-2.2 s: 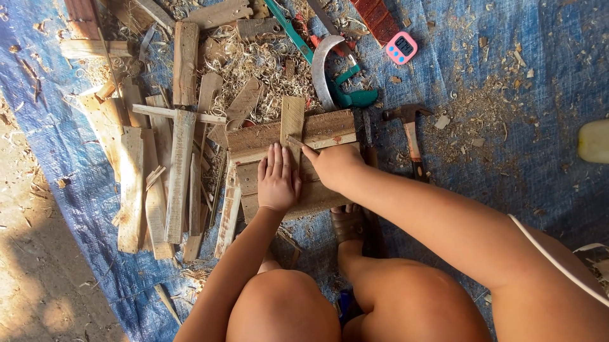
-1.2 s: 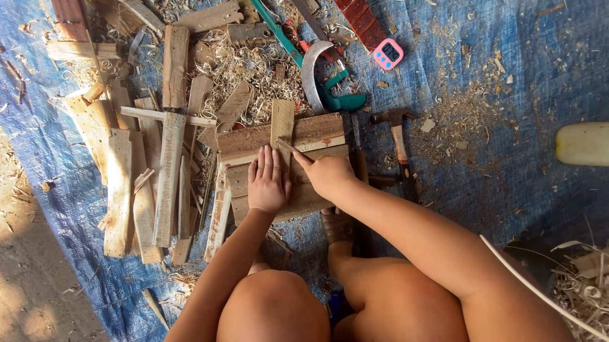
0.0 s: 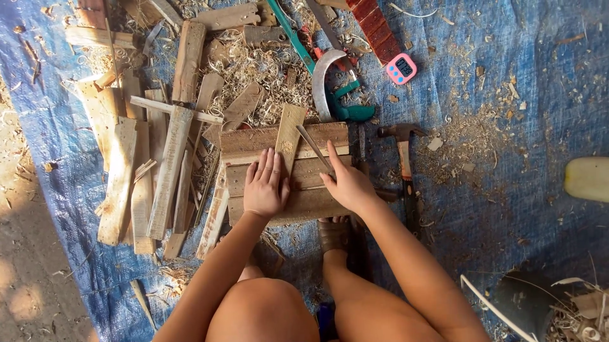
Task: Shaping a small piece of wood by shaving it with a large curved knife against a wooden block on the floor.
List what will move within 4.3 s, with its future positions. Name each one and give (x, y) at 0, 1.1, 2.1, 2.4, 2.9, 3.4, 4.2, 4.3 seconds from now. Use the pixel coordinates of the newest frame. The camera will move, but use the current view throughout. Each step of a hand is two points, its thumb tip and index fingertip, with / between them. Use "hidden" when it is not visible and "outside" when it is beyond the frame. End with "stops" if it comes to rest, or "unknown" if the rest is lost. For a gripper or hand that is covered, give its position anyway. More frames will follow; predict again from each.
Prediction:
flat wooden slat with holes: (286, 147) (266, 146) (213, 175) (230, 152) (273, 177) stops
narrow chisel with dark wooden handle: (330, 171) (339, 178) (342, 175) (343, 178) (379, 185) (393, 199) (394, 196) (392, 188)
left hand: (287, 180)/(278, 153) (252, 183)/(249, 160) (196, 199)/(198, 193) (212, 192)/(210, 183) (253, 204)/(246, 189) (240, 212)/(228, 205) (221, 211)/(223, 209) (222, 212)/(223, 209)
right hand: (323, 176)/(329, 142) (332, 186)/(342, 164) (333, 188)/(346, 166) (334, 189)/(349, 166) (371, 190)/(390, 175) (389, 198)/(404, 184) (390, 199)/(410, 186) (376, 201)/(385, 196)

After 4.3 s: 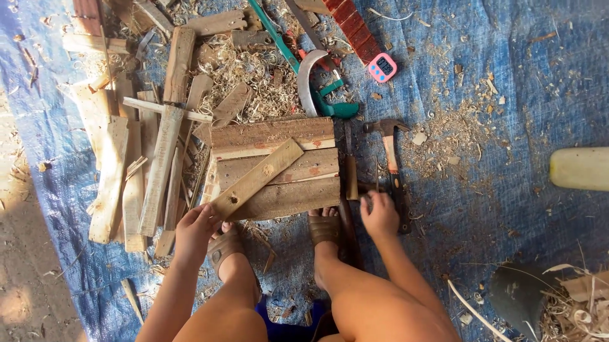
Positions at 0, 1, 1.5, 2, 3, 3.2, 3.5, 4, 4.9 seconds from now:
narrow chisel with dark wooden handle: (378, 188) (373, 200) stops
large curved knife with long handle: (341, 173) (334, 172) (339, 149) (300, 148) (272, 158) (275, 156) (283, 154) (285, 159) (283, 168)
tapered wooden stick: (174, 189) (174, 189) (174, 189) (174, 189) (174, 189) (177, 188) (185, 187) (164, 190) (228, 162)
left hand: (209, 207)/(211, 206) (224, 214)/(227, 219) (224, 209)/(227, 216) (221, 216)/(217, 211) (167, 229)/(162, 225) (172, 230)/(160, 225) (179, 231)/(168, 233) (139, 213)/(138, 214) (220, 177)/(207, 167)
right hand: (362, 200)/(370, 194) (349, 213)/(355, 217) (360, 203)/(371, 204) (341, 210)/(348, 206) (339, 207)/(340, 192) (341, 203)/(336, 190) (330, 214)/(331, 200) (329, 214)/(340, 199) (328, 219)/(332, 202)

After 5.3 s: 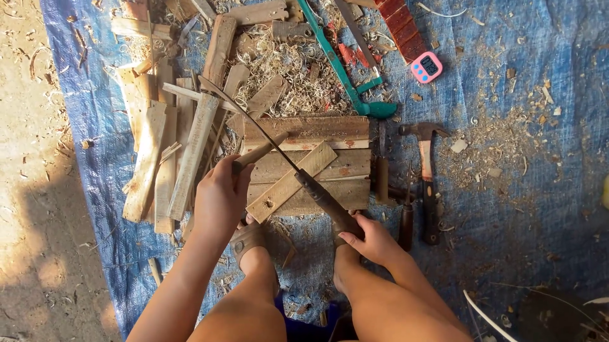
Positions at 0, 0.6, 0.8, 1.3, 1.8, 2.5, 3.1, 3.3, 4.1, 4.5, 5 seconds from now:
large curved knife with long handle: (302, 175) (311, 169) (311, 161) (311, 185) (312, 184) (316, 181) (311, 183) (309, 184) (307, 187) (312, 185) (318, 182)
right hand: (340, 234)/(346, 220) (330, 220)/(331, 214) (318, 203)/(326, 204) (331, 210)/(329, 222) (334, 213)/(333, 216) (337, 209)/(338, 213) (331, 211)/(330, 216) (333, 209)/(331, 217) (330, 213)/(337, 206) (332, 210)/(341, 204) (336, 207)/(340, 207)

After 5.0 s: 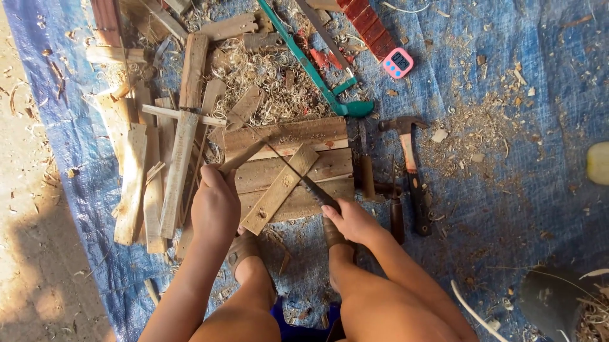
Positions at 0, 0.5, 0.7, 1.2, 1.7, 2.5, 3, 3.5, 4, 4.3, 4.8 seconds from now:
large curved knife with long handle: (305, 181) (301, 185) (307, 189) (297, 194) (302, 197) (305, 195) (304, 195) (301, 193) (307, 190) (302, 192) (305, 186)
left hand: (235, 168)/(218, 173) (237, 171)/(222, 173) (236, 173)/(222, 172) (228, 177)/(217, 173) (228, 176)/(218, 170) (235, 178)/(225, 175) (237, 173)/(226, 175) (232, 172)/(224, 171) (230, 180)/(222, 179) (231, 170)/(219, 177) (234, 171)/(222, 180)
right hand: (325, 205)/(331, 205) (325, 211)/(329, 209) (331, 211)/(334, 207) (327, 214)/(328, 211) (329, 220)/(336, 213) (327, 219)/(338, 211) (325, 219)/(335, 211) (327, 215)/(332, 210) (330, 213)/(333, 210) (327, 215)/(333, 211) (328, 210)/(331, 210)

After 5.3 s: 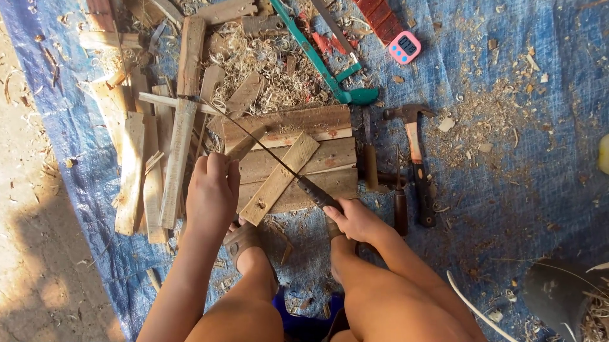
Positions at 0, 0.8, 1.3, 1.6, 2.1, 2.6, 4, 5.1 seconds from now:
large curved knife with long handle: (302, 181) (307, 182) (305, 185) (306, 187) (308, 187) (307, 186) (315, 191) (321, 186)
left hand: (235, 162)/(223, 169) (232, 161)/(221, 169) (234, 168)/(224, 170) (233, 173)/(227, 172) (238, 174)/(236, 171) (235, 174)/(235, 168) (248, 168)/(250, 153) (238, 164)/(225, 152)
right hand: (330, 207)/(332, 207) (335, 207)/(333, 207) (334, 206)/(333, 205) (334, 212)/(341, 205) (332, 211)/(340, 204) (334, 208)/(340, 201) (340, 218)/(349, 210) (341, 210)/(344, 212)

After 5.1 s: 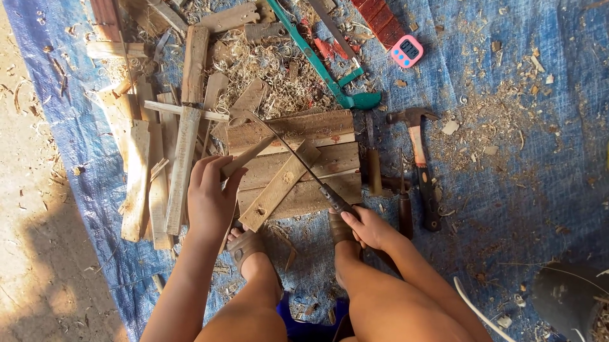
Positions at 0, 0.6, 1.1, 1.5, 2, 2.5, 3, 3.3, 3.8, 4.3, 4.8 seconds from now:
left hand: (241, 167)/(227, 156) (236, 164)/(218, 163) (241, 164)/(223, 163) (245, 167)/(228, 165) (243, 165)/(224, 165) (245, 165)/(227, 163) (247, 171)/(230, 170) (242, 167)/(231, 162) (246, 172)/(235, 168) (246, 172)/(238, 169) (235, 170)/(228, 168)
right hand: (344, 213)/(347, 214) (341, 211)/(342, 216) (344, 214)/(350, 212) (346, 214)/(349, 213) (345, 215)/(351, 215) (346, 215)/(353, 211) (349, 208)/(353, 212) (345, 216)/(349, 213) (354, 210)/(360, 207) (346, 211)/(351, 211) (345, 221)/(352, 214)

